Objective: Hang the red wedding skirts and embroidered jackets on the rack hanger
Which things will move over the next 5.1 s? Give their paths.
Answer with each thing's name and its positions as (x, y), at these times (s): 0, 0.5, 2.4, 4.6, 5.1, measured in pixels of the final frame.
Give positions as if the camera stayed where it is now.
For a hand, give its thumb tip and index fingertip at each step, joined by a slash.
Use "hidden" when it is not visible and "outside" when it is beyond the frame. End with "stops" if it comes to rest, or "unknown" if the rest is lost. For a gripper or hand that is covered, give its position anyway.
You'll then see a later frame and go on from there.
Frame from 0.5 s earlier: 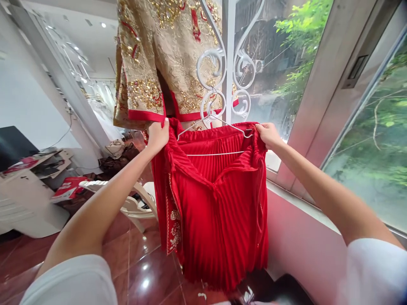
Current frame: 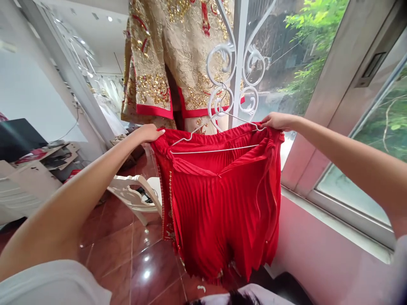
red pleated skirt with gold embroidery: (219, 202) (218, 209) (225, 195) (222, 196) (216, 195)
right hand: (259, 136)/(258, 136) (271, 146)/(264, 147) (272, 142)/(267, 143) (219, 117)/(222, 119) (210, 114)/(218, 121)

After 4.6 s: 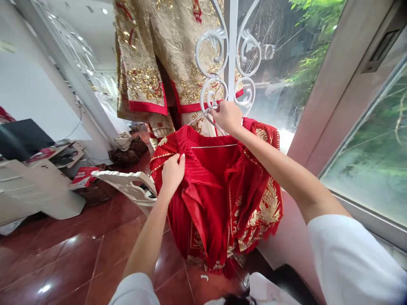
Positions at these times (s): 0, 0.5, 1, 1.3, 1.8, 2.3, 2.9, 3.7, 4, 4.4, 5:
left hand: (184, 156)/(182, 163) (140, 96)/(143, 100) (195, 125)/(190, 129) (190, 163)/(181, 163) (196, 170)/(182, 164) (206, 197)/(206, 198) (204, 204)/(206, 209) (203, 211)/(204, 209) (202, 208)/(205, 214) (203, 199)/(200, 198) (194, 186)/(196, 187)
right hand: (212, 110)/(216, 112) (202, 107)/(211, 114) (202, 107)/(210, 115) (216, 119)/(218, 108) (251, 170)/(256, 165) (205, 195)/(204, 195) (207, 203)/(209, 204) (206, 211)/(211, 215) (207, 201)/(211, 201) (203, 175)/(202, 181) (196, 153)/(198, 152)

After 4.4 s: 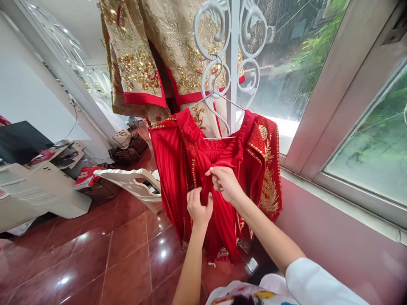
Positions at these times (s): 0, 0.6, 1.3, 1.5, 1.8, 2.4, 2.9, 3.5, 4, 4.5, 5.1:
red pleated skirt with gold embroidery: (216, 180) (217, 183) (219, 186) (221, 189) (222, 189) (224, 187) (224, 185) (222, 183) (222, 181) stops
left hand: (210, 191)/(206, 191) (200, 180)/(201, 181) (205, 152)/(199, 159) (216, 139)/(203, 149) (214, 138)/(205, 148) (205, 137)/(197, 130) (220, 179)/(221, 191) (208, 174)/(210, 168) (213, 167)/(214, 160) (212, 168)/(211, 171) (177, 178)/(183, 180)
right hand: (210, 168)/(209, 174) (201, 144)/(203, 143) (216, 163)/(221, 168) (218, 166)/(222, 176) (220, 169)/(224, 178) (221, 175)/(228, 184) (223, 173)/(224, 182) (216, 176)/(221, 179) (215, 177)/(219, 181) (212, 176)/(218, 181) (210, 175)/(215, 180)

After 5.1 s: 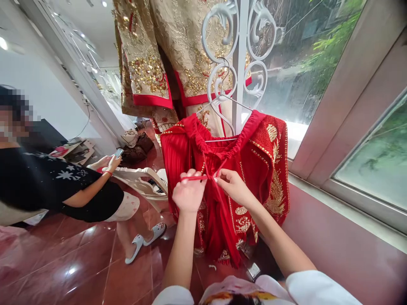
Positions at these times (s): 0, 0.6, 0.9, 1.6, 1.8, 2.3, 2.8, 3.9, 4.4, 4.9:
red pleated skirt with gold embroidery: (224, 182) (223, 184) (224, 190) (225, 191) (225, 192) (224, 193) (226, 191) stops
left hand: (179, 180)/(185, 183) (217, 169)/(223, 175) (201, 156)/(188, 166) (208, 141)/(205, 148) (216, 147)/(210, 149) (211, 136)/(206, 135) (189, 140)/(192, 141) (218, 127)/(213, 134) (209, 132)/(206, 138) (209, 132)/(204, 130)
right hand: (213, 178)/(218, 183) (218, 175)/(222, 181) (235, 164)/(232, 167) (226, 144)/(231, 152) (219, 146)/(226, 148) (222, 140)/(223, 148) (240, 136)/(245, 141) (222, 124)/(215, 126) (235, 125)/(236, 123) (242, 123)/(243, 110)

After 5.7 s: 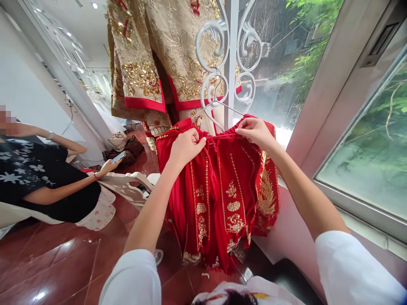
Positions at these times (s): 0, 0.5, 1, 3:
red pleated skirt with gold embroidery: (218, 188) (218, 186) (217, 192) (205, 195)
left hand: (204, 139)/(199, 140) (207, 161)/(199, 154) (206, 160)/(202, 154) (155, 138)/(154, 127)

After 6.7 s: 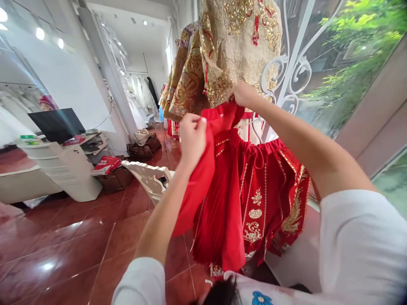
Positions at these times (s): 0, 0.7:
red jacket with gold embroidery: (197, 165) (225, 178)
left hand: (215, 127)/(215, 127) (248, 129)/(247, 126)
right hand: (233, 95)/(231, 98) (246, 114)/(238, 114)

